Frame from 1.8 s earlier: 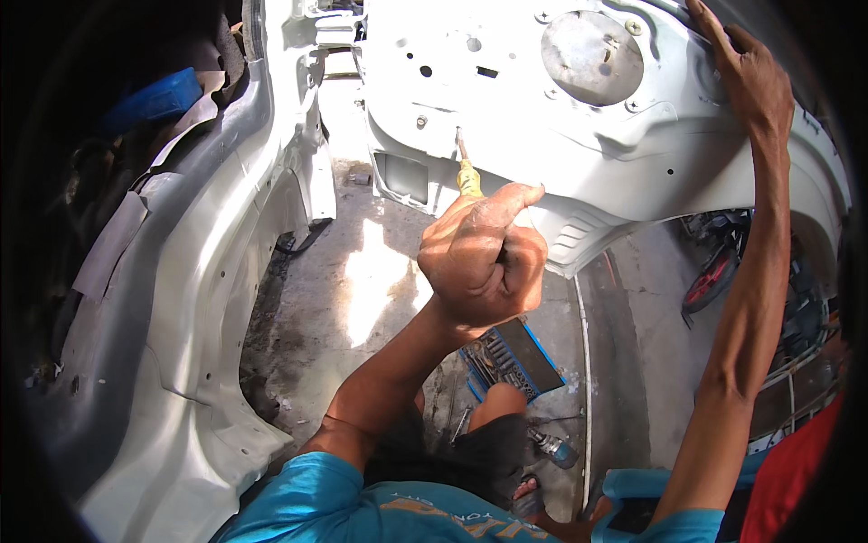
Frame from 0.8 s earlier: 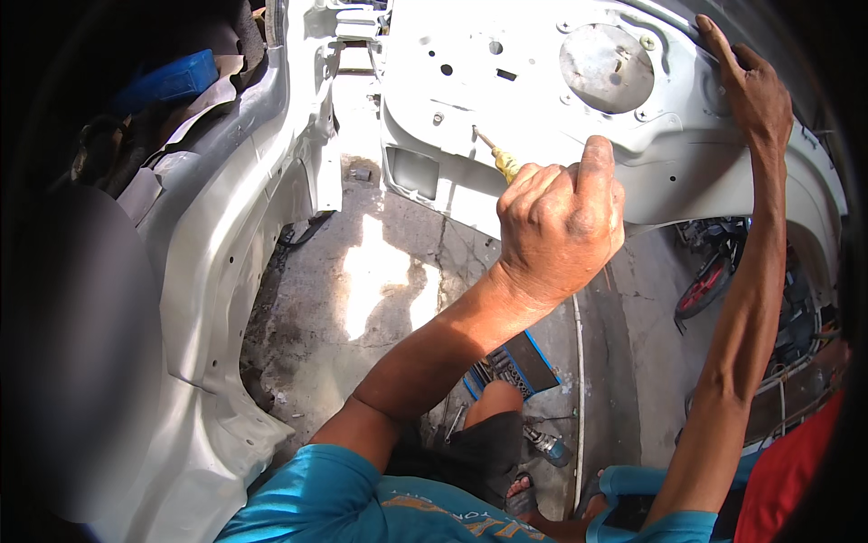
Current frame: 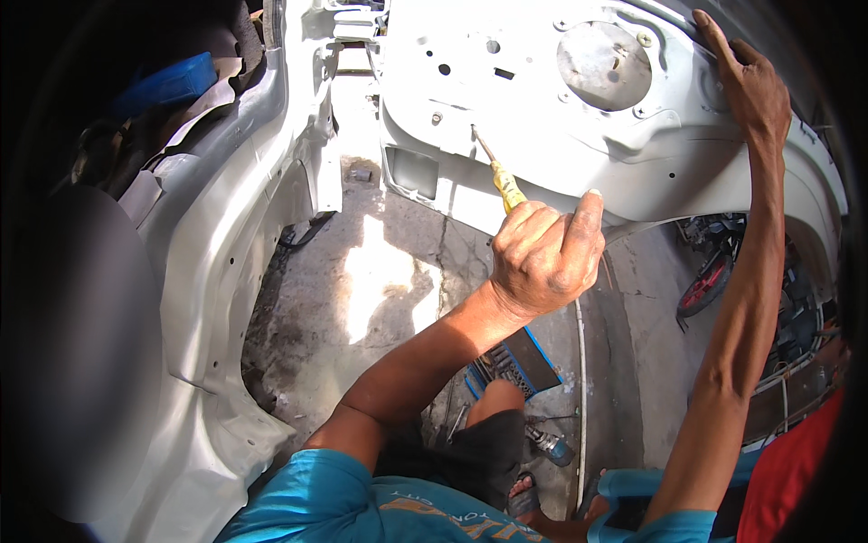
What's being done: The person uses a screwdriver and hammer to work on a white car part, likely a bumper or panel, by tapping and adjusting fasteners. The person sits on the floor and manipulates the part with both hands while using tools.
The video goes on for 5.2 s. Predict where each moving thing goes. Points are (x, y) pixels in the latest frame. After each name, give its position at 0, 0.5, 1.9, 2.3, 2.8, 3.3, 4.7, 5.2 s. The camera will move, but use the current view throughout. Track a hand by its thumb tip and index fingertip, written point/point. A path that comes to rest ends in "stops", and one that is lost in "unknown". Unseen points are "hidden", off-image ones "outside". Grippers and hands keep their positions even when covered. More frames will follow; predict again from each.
yellow-handled screwdriver: (505, 182) (525, 162) (442, 155) (435, 134) (410, 85) (412, 85) (407, 78) (401, 125)
left hand: (579, 217)/(599, 187) (614, 170)/(614, 143) (400, 173)/(413, 147) (393, 83)/(415, 65) outside outside outside (339, 62)/(351, 48)
right hand: (705, 38)/(723, 54) (694, 18)/(722, 55) (704, 39)/(726, 50) (706, 40)/(728, 52) (701, 40)/(727, 55) (700, 37)/(726, 59) (704, 41)/(726, 61) (701, 34)/(723, 49)

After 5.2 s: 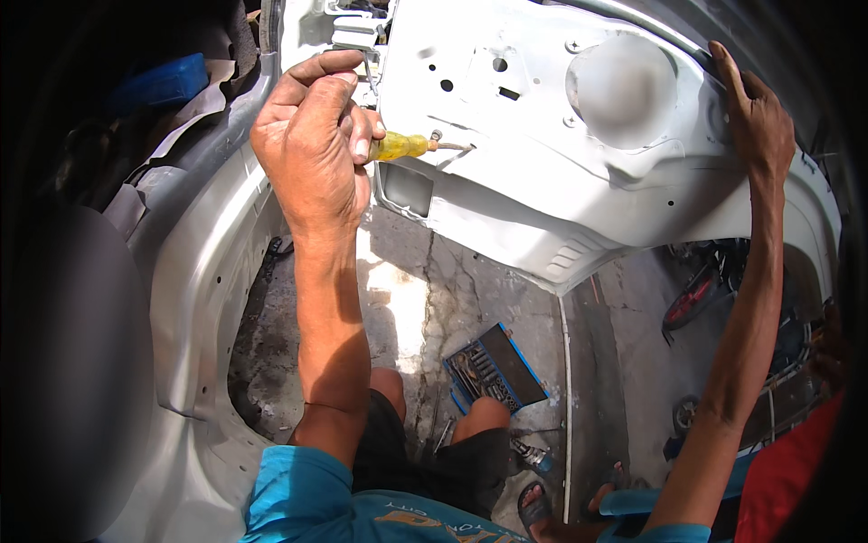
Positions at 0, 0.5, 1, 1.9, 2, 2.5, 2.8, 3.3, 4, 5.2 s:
yellow-handled screwdriver: (404, 145) (400, 189) (400, 185) (387, 151) (388, 151) (385, 148) (386, 148) (386, 147) (385, 146) (409, 173)
left hand: (342, 73)/(355, 58) (318, 172)/(322, 153) (313, 168)/(316, 146) (321, 102)/(326, 88) (320, 101)/(325, 87) (320, 108)/(324, 93) (323, 106)/(325, 94) (327, 106)/(328, 96) (331, 109)/(333, 97) (342, 135)/(346, 119)

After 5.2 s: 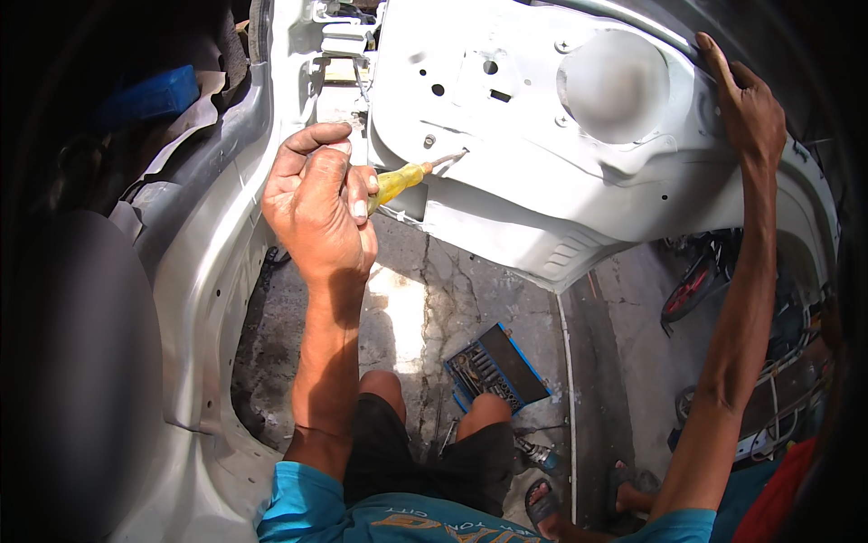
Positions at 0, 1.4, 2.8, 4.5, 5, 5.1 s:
yellow-handled screwdriver: (401, 179) (495, 183) (453, 152) hidden hidden (455, 414)
left hand: (332, 143)/(336, 127) (573, 198)/(600, 185) (578, 113)/(584, 111) (363, 366)/(366, 372) (438, 379)/(432, 364) (464, 396)/(459, 382)

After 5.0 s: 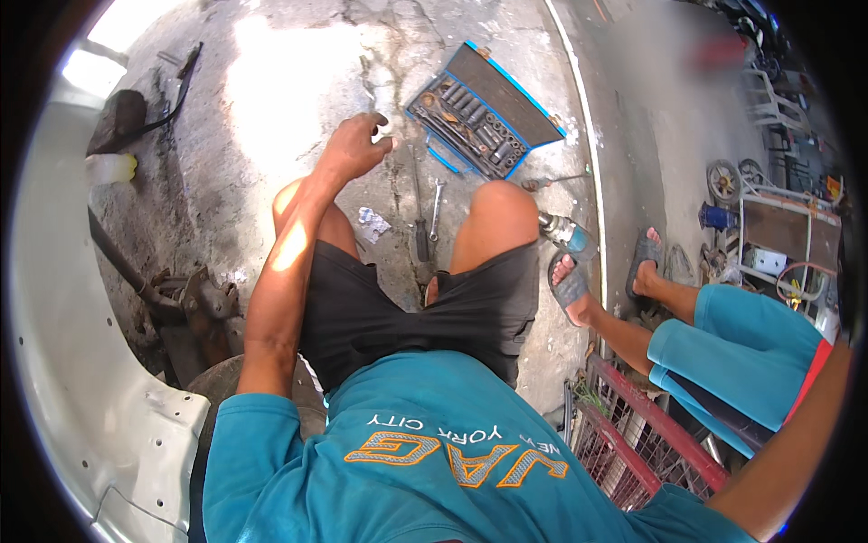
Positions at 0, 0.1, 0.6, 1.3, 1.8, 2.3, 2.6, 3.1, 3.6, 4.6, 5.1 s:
small metal socket: hidden hidden hidden (523, 261) (553, 259) (521, 145) outside outside outside (596, 64) (582, 92)
left hand: (392, 140)/(381, 122) (435, 157)/(424, 136) (352, 115)/(339, 108) (323, 151)/(319, 148) (465, 256)/(472, 225) (486, 179)/(496, 141) unknown

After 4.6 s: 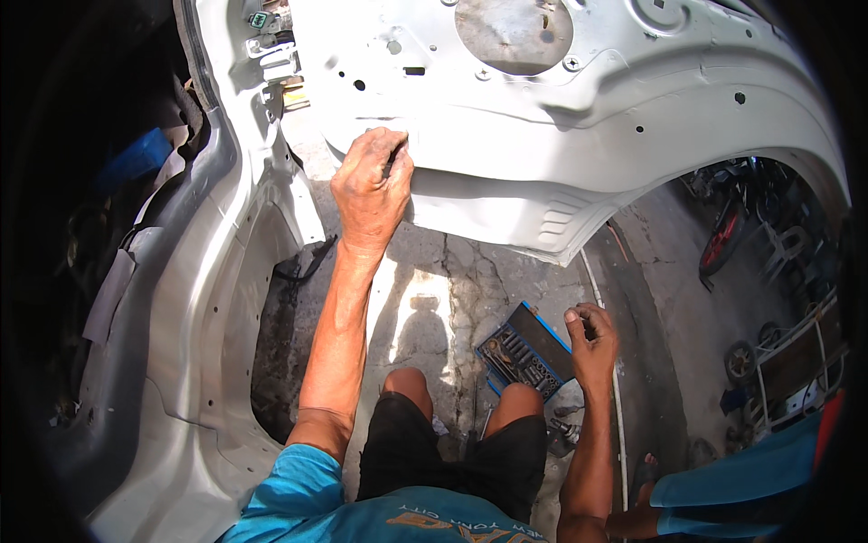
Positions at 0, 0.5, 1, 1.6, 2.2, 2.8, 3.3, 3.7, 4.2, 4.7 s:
small metal socket: (582, 315) (577, 332) (575, 343) (570, 353) (568, 361) (564, 367) (567, 373) (576, 385) (573, 404) (567, 402)
left hand: (403, 153)/(401, 135) (407, 155)/(410, 134) (398, 151)/(402, 131) (394, 148)/(380, 129) (399, 147)/(390, 127) (399, 147)/(391, 124) (402, 145)/(395, 123) (392, 135)/(398, 117) (395, 141)/(394, 127) (392, 142)/(397, 125)
right hand: (569, 315)/(573, 312) (565, 328)/(570, 326) (565, 341)/(570, 338) (562, 352)/(565, 351) (560, 359)/(561, 360) (556, 368)/(563, 363) (558, 373)/(564, 367) (567, 384)/(574, 381) (567, 402)/(572, 399) (560, 401)/(565, 398)

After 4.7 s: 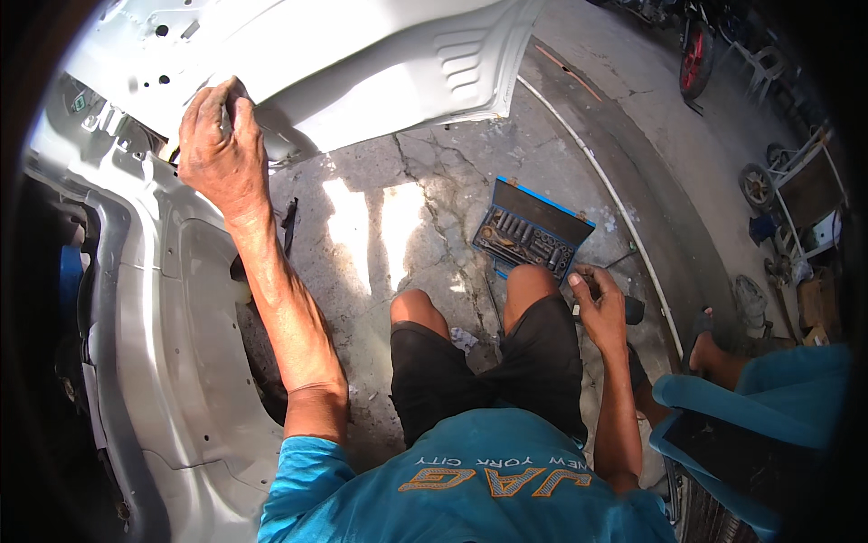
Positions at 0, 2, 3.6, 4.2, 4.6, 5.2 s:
small metal bolt: (236, 84) hidden (254, 81) hidden hidden hidden
small metal socket: (582, 276) (651, 311) hidden hidden hidden hidden
left hand: (239, 99)/(231, 81) (210, 103)/(202, 98) (257, 93)/(226, 97) (258, 98)/(213, 110) (247, 101)/(172, 136) (262, 117)/(185, 123)
right hand: (572, 278)/(579, 271) (647, 307)/(643, 310) (349, 164)/(342, 140) (269, 103)/(259, 92) (258, 101)/(252, 88) (254, 106)/(250, 85)

